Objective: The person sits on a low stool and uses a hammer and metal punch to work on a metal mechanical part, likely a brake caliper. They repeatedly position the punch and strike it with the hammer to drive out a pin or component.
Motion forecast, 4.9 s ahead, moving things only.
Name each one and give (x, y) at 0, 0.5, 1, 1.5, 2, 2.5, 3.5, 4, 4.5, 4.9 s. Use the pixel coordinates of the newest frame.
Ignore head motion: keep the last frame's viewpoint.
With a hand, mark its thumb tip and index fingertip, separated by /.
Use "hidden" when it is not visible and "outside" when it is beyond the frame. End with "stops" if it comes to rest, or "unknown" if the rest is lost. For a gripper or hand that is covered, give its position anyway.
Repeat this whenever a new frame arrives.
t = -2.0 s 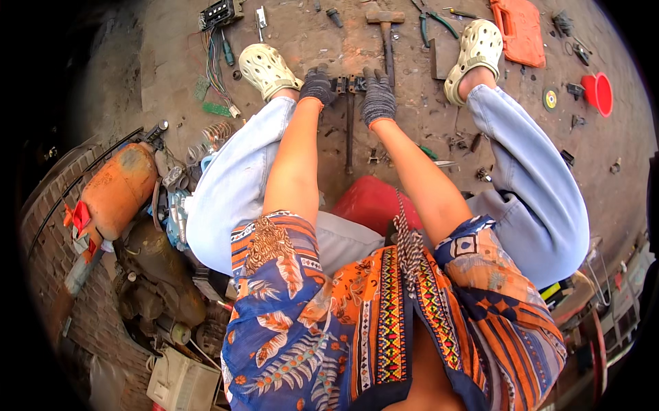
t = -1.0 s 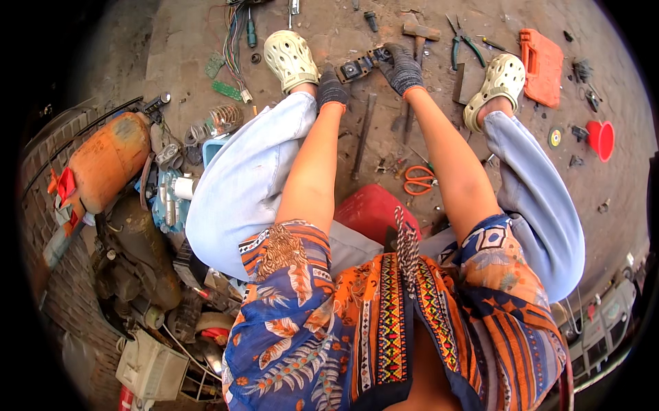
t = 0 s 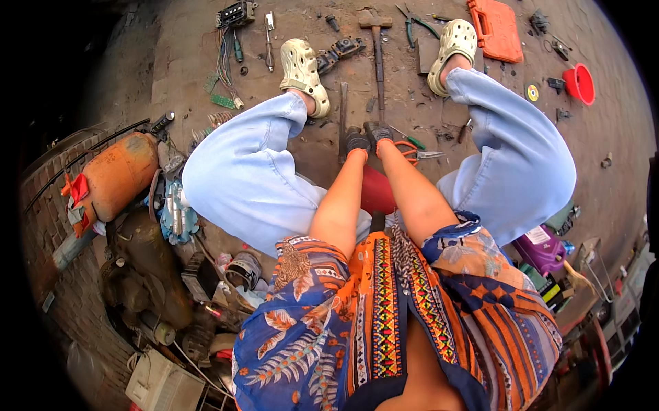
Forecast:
dark metal mechanical part: (339, 53) (339, 53) (339, 53) (339, 53) (344, 40) (353, 38) (343, 39) (332, 36) stops
screwdriver-style metal punch: (270, 53) (270, 53) (270, 53) (270, 53) (270, 53) (270, 53) (270, 53) (271, 44) (275, 49) (251, 49)
left hand: (368, 128)/(362, 130) (353, 149)/(345, 151) (350, 137)/(342, 141) (348, 132)/(341, 138) (331, 58)/(321, 50) (339, 78)/(327, 56) (272, 42)/(267, 29) (277, 61)/(269, 60) (288, 69)/(269, 67) (259, 71)/(249, 71)
right hand: (364, 126)/(370, 126) (372, 151)/(378, 158) (387, 145)/(393, 152) (398, 134)/(405, 137) (400, 127)/(405, 132) (365, 51)/(366, 34) (371, 60)/(363, 41) (371, 63)/(370, 41) stops

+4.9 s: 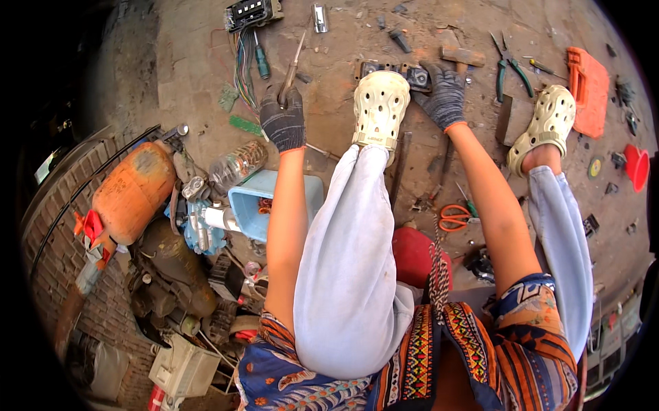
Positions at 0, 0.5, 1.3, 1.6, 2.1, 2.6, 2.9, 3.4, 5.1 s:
dark metal mechanical part: (394, 71) (392, 71) (386, 70) (392, 69) (390, 70) (392, 69) (302, 102) stops
long-handled hammer: (460, 76) (460, 76) (460, 76) (460, 76) (460, 76) (460, 76) (460, 76) (462, 99) (448, 110)
screwdriver-style metal punch: (290, 76) (301, 92) (313, 73) (312, 77) (312, 81) (317, 85) (328, 72) (371, 70) (408, 53)
left hand: (294, 91)/(281, 90) (309, 93)/(301, 82) (322, 72)/(316, 62) (323, 77)/(315, 66) (332, 81)/(321, 67) (334, 84)/(326, 71) (350, 72)/(337, 60) (394, 64)/(379, 63) (423, 52)/(414, 42)
right hand: (415, 90)/(425, 63) (417, 89)/(428, 68) (425, 80)/(426, 65) (423, 82)/(426, 66) (421, 80)/(427, 67) (422, 83)/(423, 65) (430, 93)/(449, 74) (449, 117)/(449, 118) (459, 145)/(462, 143)

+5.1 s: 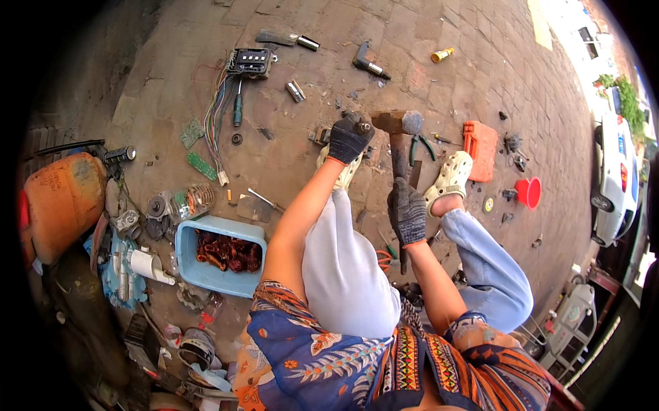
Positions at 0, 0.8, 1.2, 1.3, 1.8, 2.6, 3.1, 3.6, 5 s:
long-handled hammer: (398, 162) (548, 155) (466, 144) (544, 154) (532, 139) (415, 185) (383, 199) (377, 198) (461, 152)
screwdriver-style metal punch: (362, 127) (363, 132) (362, 131) (358, 132) (357, 132) (373, 166) (371, 178) (369, 166) (370, 129)
left hand: (372, 127)/(367, 120) (371, 128)/(361, 128) (366, 129)/(360, 118) (364, 128)/(357, 117) (366, 127)/(359, 127) (371, 154)/(365, 151) (371, 165)/(369, 158) (372, 152)/(366, 146) (371, 126)/(361, 124)
right hand: (402, 189)/(402, 189) (485, 192)/(461, 196) (460, 167)/(445, 183) (517, 180)/(488, 188) (502, 180)/(472, 185) (407, 194)/(408, 204) (376, 211)/(381, 217) (369, 216)/(376, 221) (466, 182)/(445, 203)

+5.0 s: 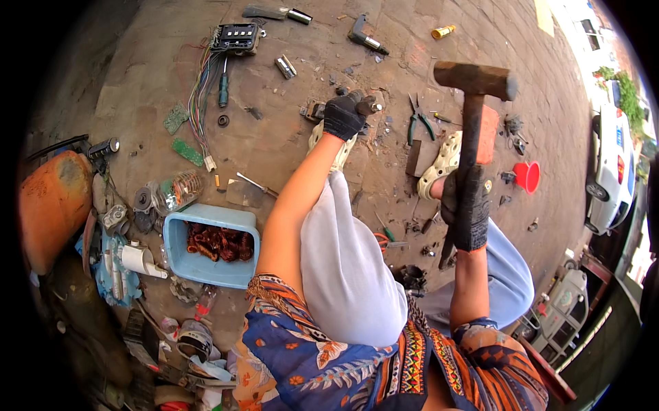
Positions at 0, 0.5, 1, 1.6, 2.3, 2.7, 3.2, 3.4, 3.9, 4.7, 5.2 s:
long-handled hammer: (471, 136) (438, 121) (450, 122) (527, 119) (564, 137) (405, 130) (439, 121) (584, 173) (507, 116) (461, 147) (502, 158)
screwdriver-style metal punch: (369, 106) (361, 105) (361, 102) (355, 101) (355, 102) (362, 99) (360, 100) (350, 98) (349, 101) (357, 95) (351, 96)
left hand: (370, 103)/(359, 100) (363, 105)/(356, 97) (363, 103)/(357, 92) (350, 101)/(346, 95) (357, 103)/(352, 97) (361, 103)/(356, 96) (354, 90)/(350, 86) (350, 99)/(347, 94) (350, 96)/(347, 92) (358, 96)/(354, 92) (355, 98)/(350, 94)
right hand: (476, 169)/(451, 190) (429, 173)/(426, 172) (454, 156)/(433, 168) (509, 155)/(478, 165) (484, 170)/(451, 166) (404, 181)/(404, 174) (430, 154)/(413, 170) (550, 191)/(505, 176) (481, 162)/(452, 170) (447, 185)/(429, 178) (461, 184)/(438, 176)

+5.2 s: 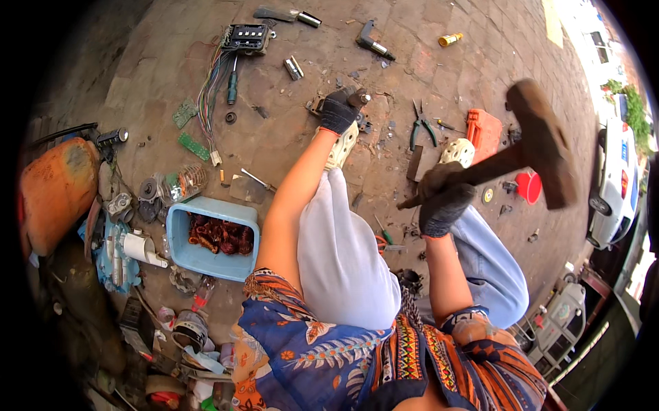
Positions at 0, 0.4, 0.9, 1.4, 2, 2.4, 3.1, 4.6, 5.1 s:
long-handled hammer: (499, 164) (574, 180) (451, 148) (376, 177) (373, 185) stops
screwdriver-style metal punch: (358, 99) (357, 97) (350, 102) (369, 93) (350, 99) (353, 133) (364, 117) (362, 118) (352, 97)
left hand: (363, 101)/(358, 97) (361, 102)/(352, 101) (353, 104)/(346, 92) (288, 169)/(292, 171) (332, 166)/(332, 160) (333, 163)/(331, 158) (329, 160)/(328, 156) (328, 153)/(326, 150) (330, 151)/(328, 148)
right hand: (458, 188)/(438, 180) (536, 186)/(496, 177) (437, 169)/(432, 180) (378, 197)/(390, 195) (352, 98)/(363, 96) (356, 143)/(360, 146) (371, 122)/(372, 117) (368, 125)/(367, 116) (357, 106)/(360, 101)

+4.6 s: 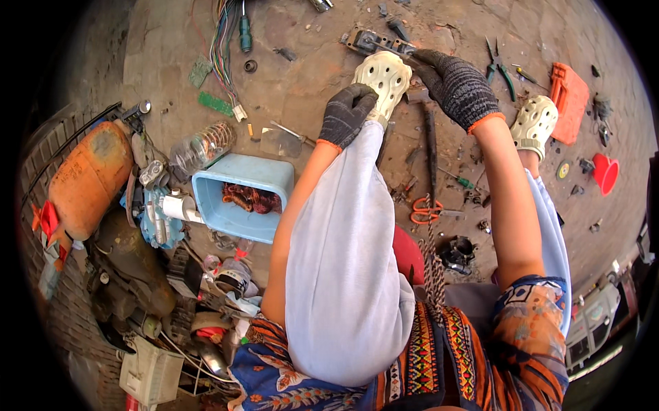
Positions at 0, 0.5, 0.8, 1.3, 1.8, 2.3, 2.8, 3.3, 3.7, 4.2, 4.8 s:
dark metal mechanical part: (381, 45) (381, 45) (381, 45) (381, 45) (381, 45) (381, 45) (426, 54) (432, 53) (443, 52) (434, 53) (440, 64)
screwdriver-style metal punch: (410, 59) (391, 30) (394, 53) (469, 54) (497, 110) (499, 110) (502, 109) (480, 91) (496, 89) stops
left hand: (372, 100)/(370, 95) (374, 97)/(373, 93) (371, 92)/(370, 88) (366, 90)/(366, 87) (363, 87)/(363, 85) (352, 68)/(345, 57) (365, 50)/(368, 30) (365, 45)/(359, 33) (363, 32)/(355, 22) (367, 31)/(360, 23) (359, 41)/(358, 35)
right hand: (420, 67)/(419, 54) (401, 42)/(407, 35) (408, 67)/(411, 62) (487, 66)/(488, 53) (501, 108)/(506, 105) (504, 102)/(511, 100) (505, 102)/(510, 93) (488, 103)/(490, 86) (433, 72)/(431, 38) (416, 68)/(420, 40) (415, 72)/(414, 46)

